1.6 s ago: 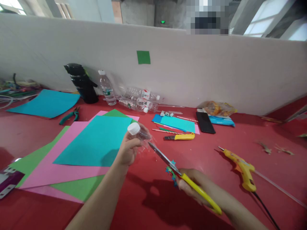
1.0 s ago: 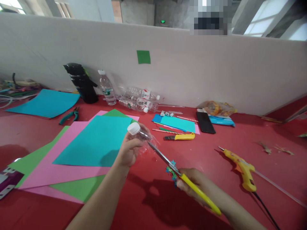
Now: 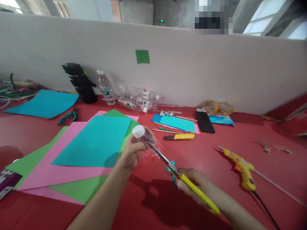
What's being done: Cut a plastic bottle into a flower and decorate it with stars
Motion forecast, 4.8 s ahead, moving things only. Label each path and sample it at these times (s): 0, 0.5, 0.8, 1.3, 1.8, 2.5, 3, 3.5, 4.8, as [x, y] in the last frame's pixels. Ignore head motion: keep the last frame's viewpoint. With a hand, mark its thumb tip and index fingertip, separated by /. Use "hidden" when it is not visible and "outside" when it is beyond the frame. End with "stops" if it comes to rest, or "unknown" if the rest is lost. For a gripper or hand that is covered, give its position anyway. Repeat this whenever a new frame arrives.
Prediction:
clear plastic bottle top with white cap: [145, 138] [148, 140] [148, 141] [148, 142] [149, 142] [149, 140] [147, 135] [142, 136] [153, 140]
scissors with yellow and red handles: [181, 175] [181, 176] [182, 176] [181, 175] [182, 176] [182, 173] [190, 150] [183, 153] [183, 146]
left hand: [147, 148]/[151, 134] [149, 149]/[153, 135] [150, 151]/[154, 134] [151, 150]/[153, 135] [150, 150]/[154, 136] [150, 145]/[150, 132] [143, 130]/[144, 126] [135, 130]/[141, 127] [151, 137]/[157, 138]
right hand: [175, 182]/[185, 189] [173, 183]/[185, 190] [176, 182]/[183, 191] [172, 182]/[183, 192] [175, 183]/[185, 190] [175, 181]/[180, 189] [189, 158]/[188, 157] [194, 160]/[188, 152] [185, 150]/[181, 143]

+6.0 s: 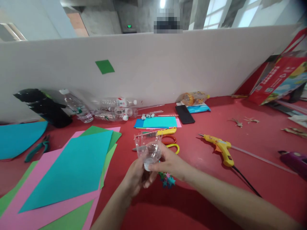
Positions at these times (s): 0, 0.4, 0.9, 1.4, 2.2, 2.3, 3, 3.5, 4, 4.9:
clear plastic bottle top with white cap: [148, 150] [147, 139] [141, 142] [144, 146] [142, 138] [142, 138] [151, 142] [150, 142] [151, 140] [151, 139]
left hand: [150, 151]/[153, 169] [150, 158]/[149, 137] [144, 154]/[148, 149] [149, 156]/[146, 146] [145, 151]/[146, 150] [145, 152]/[146, 149] [152, 155]/[150, 148] [152, 155]/[149, 148] [150, 153]/[151, 147] [152, 153]/[152, 148]
right hand: [147, 169]/[146, 152] [149, 151]/[147, 134] [157, 144]/[156, 133] [165, 139]/[160, 134] [164, 143]/[158, 139] [163, 144]/[156, 141] [163, 144]/[155, 133] [160, 148]/[160, 149] [158, 151]/[155, 152] [157, 150]/[156, 152]

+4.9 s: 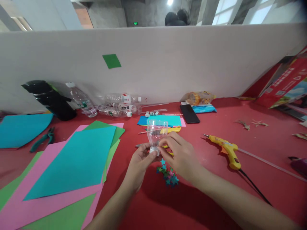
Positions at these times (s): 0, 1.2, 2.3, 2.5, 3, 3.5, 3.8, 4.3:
left hand: [157, 149]/[157, 144] [155, 151]/[155, 143] [153, 147]/[156, 149] [154, 148]/[158, 149] [158, 151]/[160, 150] stops
right hand: [162, 147]/[161, 149] [162, 147]/[161, 151] [169, 139]/[164, 134] [171, 136]/[165, 129] [171, 135]/[170, 132] [173, 136]/[172, 139] [167, 142]/[166, 144] [162, 148]/[163, 151]

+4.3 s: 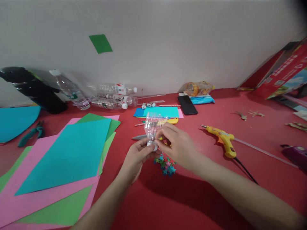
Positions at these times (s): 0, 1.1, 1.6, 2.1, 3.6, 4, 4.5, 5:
clear plastic bottle top with white cap: [153, 130] [154, 129] [153, 129] [154, 131] [160, 135] stops
left hand: [156, 144]/[157, 141] [155, 144]/[156, 140] [155, 143]/[157, 138] [156, 144]/[157, 141] [158, 147]/[162, 149] stops
right hand: [158, 140]/[160, 142] [160, 138]/[161, 141] [157, 142]/[157, 147] [173, 123]/[166, 121] [168, 125]/[166, 127] [170, 126]/[172, 129] [167, 127]/[170, 131] [170, 123]/[173, 127]

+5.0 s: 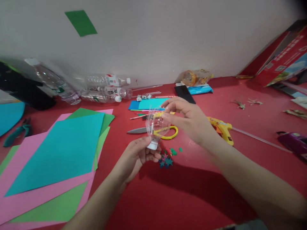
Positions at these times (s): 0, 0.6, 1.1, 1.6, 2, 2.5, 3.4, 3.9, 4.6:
clear plastic bottle top with white cap: [156, 127] [150, 124] [148, 123] [146, 121] [142, 120] [139, 118] [145, 124] stops
left hand: [152, 137]/[160, 142] [150, 135]/[155, 139] [147, 135]/[151, 137] [149, 136]/[151, 135] [146, 136]/[147, 130] [142, 137]/[141, 128] [146, 138]/[152, 136] [148, 138]/[151, 135] [149, 137]/[151, 133]
right hand: [164, 114]/[168, 118] [159, 124]/[161, 128] [161, 119]/[162, 122] [157, 129]/[155, 127] [156, 130]/[149, 123] [153, 133]/[149, 135] [151, 134]/[151, 138] [152, 135]/[150, 138] [150, 138]/[149, 143]

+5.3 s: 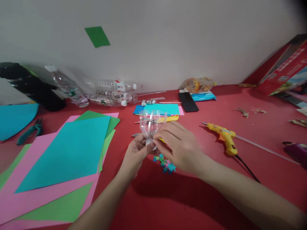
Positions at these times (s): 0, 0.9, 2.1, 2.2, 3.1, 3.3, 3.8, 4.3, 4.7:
right hand: [157, 140]/[155, 142] [171, 123]/[164, 120] [168, 128]/[170, 133] [164, 129]/[165, 130] [158, 138]/[155, 134] [159, 136]/[152, 133] [158, 138]/[151, 131] stops

